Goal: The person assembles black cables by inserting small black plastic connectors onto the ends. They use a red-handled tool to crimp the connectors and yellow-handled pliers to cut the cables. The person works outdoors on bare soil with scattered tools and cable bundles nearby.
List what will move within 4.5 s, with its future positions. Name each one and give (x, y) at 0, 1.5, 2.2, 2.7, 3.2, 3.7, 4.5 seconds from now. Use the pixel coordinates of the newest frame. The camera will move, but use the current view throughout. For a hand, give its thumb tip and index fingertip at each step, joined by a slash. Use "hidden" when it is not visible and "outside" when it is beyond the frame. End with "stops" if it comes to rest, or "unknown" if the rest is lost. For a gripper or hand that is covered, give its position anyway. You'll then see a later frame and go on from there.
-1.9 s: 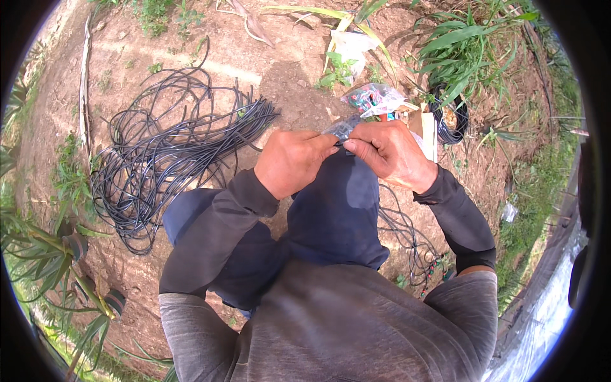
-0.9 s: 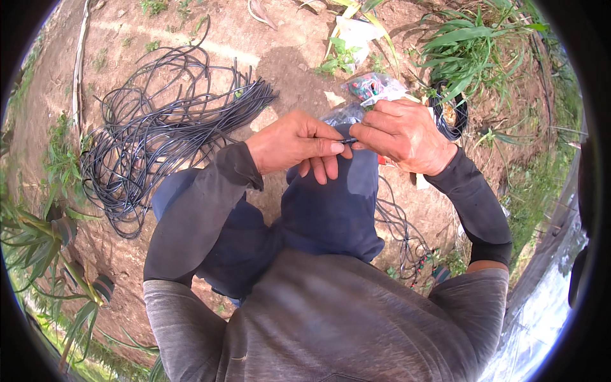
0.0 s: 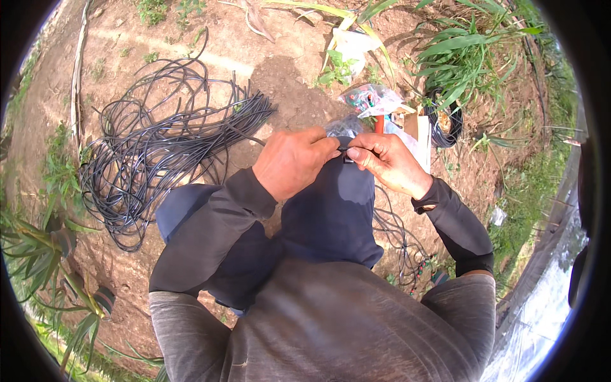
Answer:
thin black cable: (258, 139) (337, 139) (339, 153) (269, 142) (260, 145) (301, 108) (250, 149)
black plastic connector with side socket: (347, 153) (349, 137) (346, 151) (348, 160) (347, 158) (314, 108) (360, 154)
left hand: (334, 155)/(331, 147) (334, 134)/(338, 156) (337, 154)/(341, 171) (343, 168)/(337, 173) (321, 163)/(331, 150) (299, 117)/(302, 109) (344, 157)/(349, 169)
right hand: (351, 151)/(355, 160) (354, 143)/(352, 136) (357, 155)/(360, 150) (357, 164)/(365, 163) (349, 147)/(356, 167) (377, 58)/outside (372, 158)/(364, 146)

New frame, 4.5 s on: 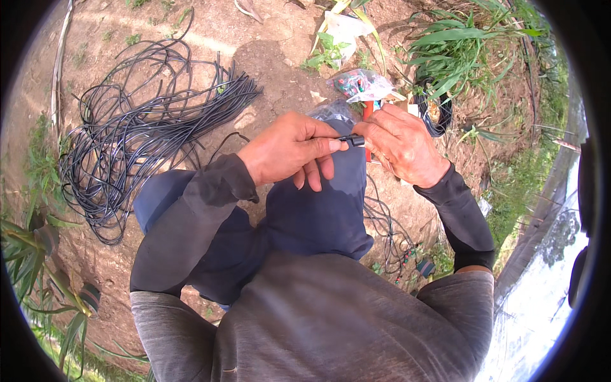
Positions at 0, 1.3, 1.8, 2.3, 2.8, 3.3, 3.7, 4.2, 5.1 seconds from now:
thin black cable: (234, 134) (252, 112) (250, 132) (253, 135) (255, 134) (247, 120) (244, 121) (253, 123) (248, 111)
black plastic connector with side socket: (354, 140) (356, 140) (355, 152) (350, 158) (343, 163) (342, 126) (341, 128) (338, 136) (339, 112)
left hand: (338, 144)/(342, 156) (331, 141)/(341, 128) (336, 157)/(335, 156) (339, 162)/(332, 166) (326, 161)/(332, 152) (330, 127)/(327, 139) (328, 129)/(331, 148) (331, 149)/(327, 154) (320, 123)/(323, 113)
right hand: (366, 145)/(360, 133) (370, 143)/(357, 134) (362, 160)/(364, 149) (358, 165)/(361, 157) (344, 156)/(351, 168) (356, 134)/(352, 116) (351, 138)/(355, 130) (343, 144)/(354, 149) (354, 117)/(346, 108)

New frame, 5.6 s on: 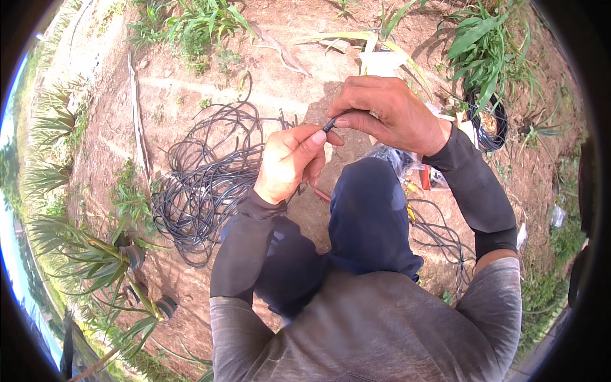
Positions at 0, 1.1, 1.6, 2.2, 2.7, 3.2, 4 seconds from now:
thin black cable: (324, 131) (343, 143) (344, 145) (276, 107) (264, 159) (288, 196) (302, 184)
black plastic connector with side socket: (330, 123) (355, 138) (353, 149) (285, 99) (255, 115) (303, 121) (286, 123)
left hand: (323, 133)/(339, 143) (338, 153)/(338, 146) (333, 169)/(340, 150) (284, 106)/(288, 110) (255, 116)/(268, 115) (291, 128)/(308, 136) (275, 130)/(288, 134)
right hand: (346, 123)/(338, 110) (365, 145)/(368, 133) (359, 146)/(365, 148) (243, 267)/(215, 246) (233, 278)/(212, 265) (315, 123)/(295, 107) (385, 189)/(373, 192)

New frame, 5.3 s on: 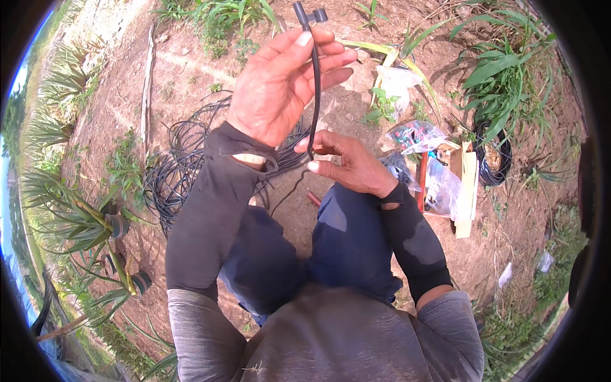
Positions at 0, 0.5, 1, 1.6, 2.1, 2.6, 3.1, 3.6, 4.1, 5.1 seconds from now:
thin black cable: (314, 129) (275, 111) (217, 186) (254, 168) (275, 150) (307, 165) (270, 141) (269, 143) (300, 176) (325, 185)
black plastic connector with side socket: (307, 15) hidden hidden (132, 36) (251, 42) (284, 91) (275, 125) (274, 128) (293, 135) (345, 157)
right hand: (317, 162)/(309, 140) (368, 172)/(364, 169) (375, 227)/(372, 219) (378, 219)/(374, 213) (383, 208)/(380, 204) (396, 177)/(393, 169) (407, 140)/(408, 140) (405, 136)/(407, 135) (422, 134)/(422, 130) (368, 147)/(366, 129)

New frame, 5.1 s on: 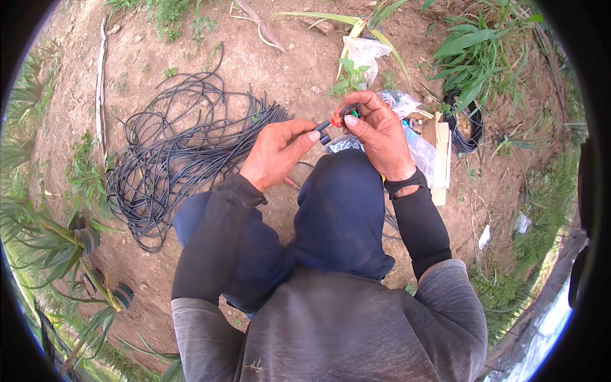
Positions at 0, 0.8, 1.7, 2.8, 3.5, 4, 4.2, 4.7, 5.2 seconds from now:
thin black cable: (304, 163) (237, 172) (244, 157) (249, 170) (243, 170) (256, 166) (255, 167) (246, 171) (245, 124)
black plastic connector with side socket: (323, 131) (335, 143) (345, 142) (353, 160) (346, 149) (351, 160) (352, 158) (343, 146) (252, 39)
red, green and black sprinkler head: (347, 115) (358, 134) (368, 133) (376, 156) (370, 132) (380, 151) (381, 151) (372, 137) (240, 10)
left hand: (312, 138)/(317, 135) (322, 155)/(320, 150) (322, 158)/(321, 149) (330, 173)/(322, 168) (328, 155)/(330, 164) (339, 175)/(339, 175) (337, 173)/(334, 167) (327, 162)/(322, 156) (240, 41)/(259, 34)
right hand: (350, 119)/(346, 99) (343, 147)/(340, 136) (337, 145)/(339, 139) (344, 171)/(343, 163) (348, 156)/(340, 128) (346, 166)/(347, 161) (344, 163)/(345, 159) (333, 153)/(338, 152) (257, 124)/(250, 105)

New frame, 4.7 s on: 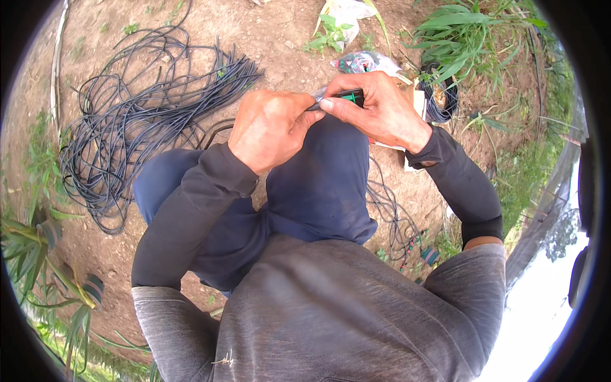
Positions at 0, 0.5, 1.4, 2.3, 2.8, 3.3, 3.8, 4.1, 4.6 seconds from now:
thin black cable: (219, 125) (225, 60) (308, 28) (292, 65) (291, 62) (318, 53) (315, 47) (312, 45) (304, 41)
black plastic connector with side socket: (315, 105) outside hidden (340, 44) (340, 44) (340, 44) (340, 44) hidden hidden
red, green and black sprinkler head: (347, 97) outside hidden (354, 50) stops
small black connector: hidden hidden hidden hidden hidden hidden (351, 144) (350, 138) (357, 93)
left hand: (317, 115)/(310, 108) outside (90, 156)/(97, 151) (190, 84)/(191, 80) (195, 92)/(191, 83) (200, 45)/(218, 44) (202, 43)/(226, 44) (215, 38)/(233, 37) (218, 36)/(244, 32)
right hand: (326, 105)/(329, 105) (242, 60)/(231, 42) (438, 28)/(436, 28) (389, 116)/(390, 109) (373, 109)/(375, 106) (379, 117)/(380, 119) (345, 147)/(342, 140) (342, 141)/(338, 139) (362, 100)/(362, 91)

